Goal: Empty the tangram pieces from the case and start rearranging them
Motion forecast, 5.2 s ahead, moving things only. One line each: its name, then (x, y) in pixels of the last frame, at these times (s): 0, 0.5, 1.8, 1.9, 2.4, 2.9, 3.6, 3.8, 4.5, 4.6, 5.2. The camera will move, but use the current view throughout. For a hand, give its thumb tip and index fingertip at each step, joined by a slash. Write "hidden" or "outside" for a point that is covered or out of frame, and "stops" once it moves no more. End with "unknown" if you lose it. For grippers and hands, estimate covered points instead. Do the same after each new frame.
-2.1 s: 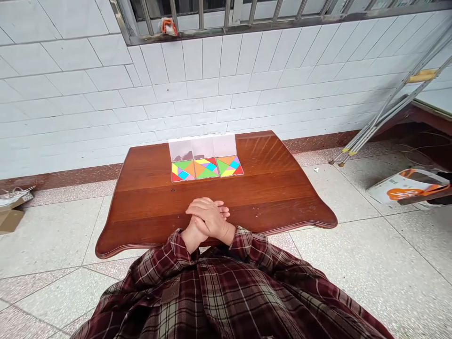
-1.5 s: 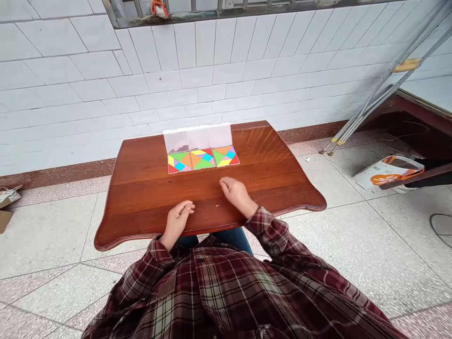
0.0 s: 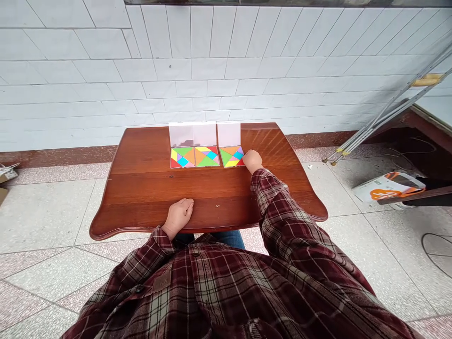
clear plastic tangram case: (231, 151) (240, 163) (194, 197) stops
blue square piece: (238, 155) (247, 169) (203, 202) (203, 202) (202, 205) (213, 202) (229, 198) stops
small pink triangle piece: (234, 159) (242, 173) (199, 208) (199, 208) (196, 207) (196, 207) (200, 203) (217, 196) (222, 197) stops
yellow parallelogram piece: (231, 164) (238, 177) (196, 217) (196, 216) (194, 215) (194, 215) (194, 215) (194, 215) (194, 215) (194, 215) (231, 193)
red triangle piece: (241, 163) (250, 178) hidden hidden (206, 216) stops
large orange triangle piece: (231, 150) (240, 163) (196, 197) stops
small purple triangle piece: (239, 150) (250, 164) (202, 198) (202, 198) (202, 204) stops
large green triangle piece: (225, 157) (232, 170) (185, 210) stops
left hand: (191, 204)/(194, 205) (191, 204)/(194, 205) (183, 187)/(184, 191) stops
right hand: (247, 158)/(245, 158) (253, 173)/(255, 173) (204, 206)/(207, 197) (204, 207)/(207, 196) (206, 203)/(207, 203) (223, 195)/(222, 193) (203, 204)/(203, 206) (218, 197)/(219, 198) (199, 217)/(197, 210) (199, 215)/(198, 212) (236, 192)/(236, 191)

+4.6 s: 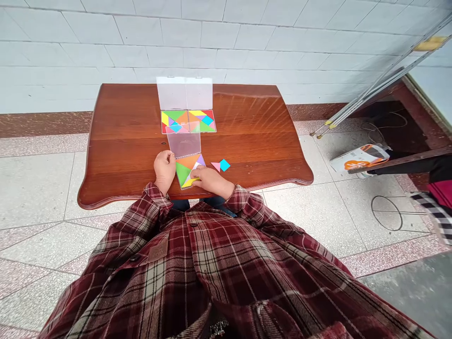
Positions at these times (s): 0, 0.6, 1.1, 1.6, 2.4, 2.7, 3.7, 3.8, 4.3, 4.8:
yellow parallelogram piece: (190, 182) (228, 159) stops
red triangle piece: (205, 179) (205, 179) (205, 179) (208, 175) (233, 165) (240, 162) stops
large orange triangle piece: (189, 161) (189, 161) (189, 161) (189, 161) (189, 161) (191, 163) (202, 148) (221, 145) (233, 154) (232, 153)
right hand: (194, 184)/(192, 181) (230, 161)/(230, 160) (209, 184)/(197, 179) (204, 178)/(205, 174) (216, 159)/(214, 158) (197, 170)/(194, 159) (211, 149)/(206, 147) (226, 144)/(223, 141) (238, 148)/(236, 145) (206, 168)/(204, 164)

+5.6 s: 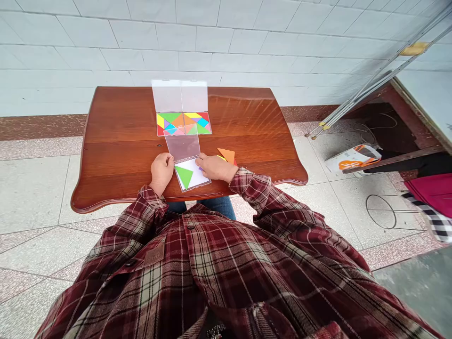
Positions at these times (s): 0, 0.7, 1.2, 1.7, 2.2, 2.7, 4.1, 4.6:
small purple triangle piece: (202, 169) (205, 174) (205, 173) (206, 174) (205, 168) (204, 163) (227, 155) (227, 155)
right hand: (204, 169)/(200, 167) (201, 169)/(200, 164) (208, 177)/(206, 173) (208, 177)/(203, 172) (208, 171)/(206, 166) (206, 168)/(205, 161) (197, 172)/(198, 165) (188, 174)/(192, 171)

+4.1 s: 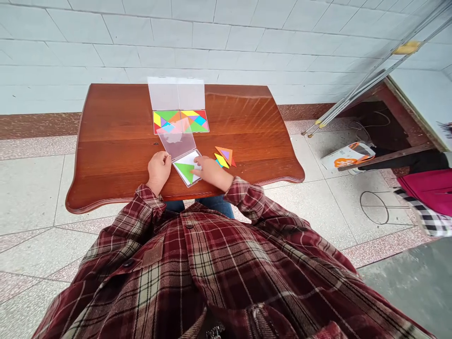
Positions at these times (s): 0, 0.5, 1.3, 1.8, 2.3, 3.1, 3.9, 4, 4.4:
large green triangle piece: (186, 170) (183, 173) (217, 162) (236, 156) (235, 155) (237, 155) (242, 152) (241, 150) (240, 158)

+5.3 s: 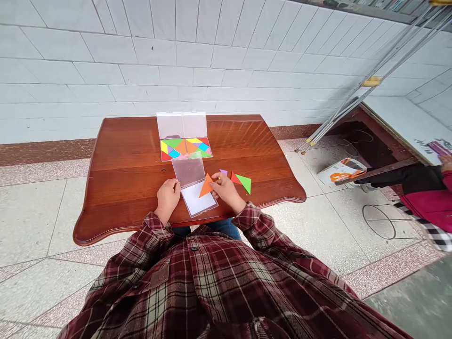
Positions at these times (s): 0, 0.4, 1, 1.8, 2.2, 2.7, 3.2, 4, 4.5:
red triangle piece: (234, 178) (234, 178) (234, 178) (234, 178) (234, 178) (234, 178) (237, 176) (212, 203) (213, 205)
large orange triangle piece: (207, 186) (198, 193) (195, 188) stops
right hand: (210, 183)/(213, 179) (201, 198)/(204, 193) (199, 195)/(198, 191) (206, 191)/(203, 189) (246, 181)/(247, 175) (244, 181)/(248, 175) (231, 182)/(235, 178) (209, 201)/(209, 203) (212, 202)/(209, 206)

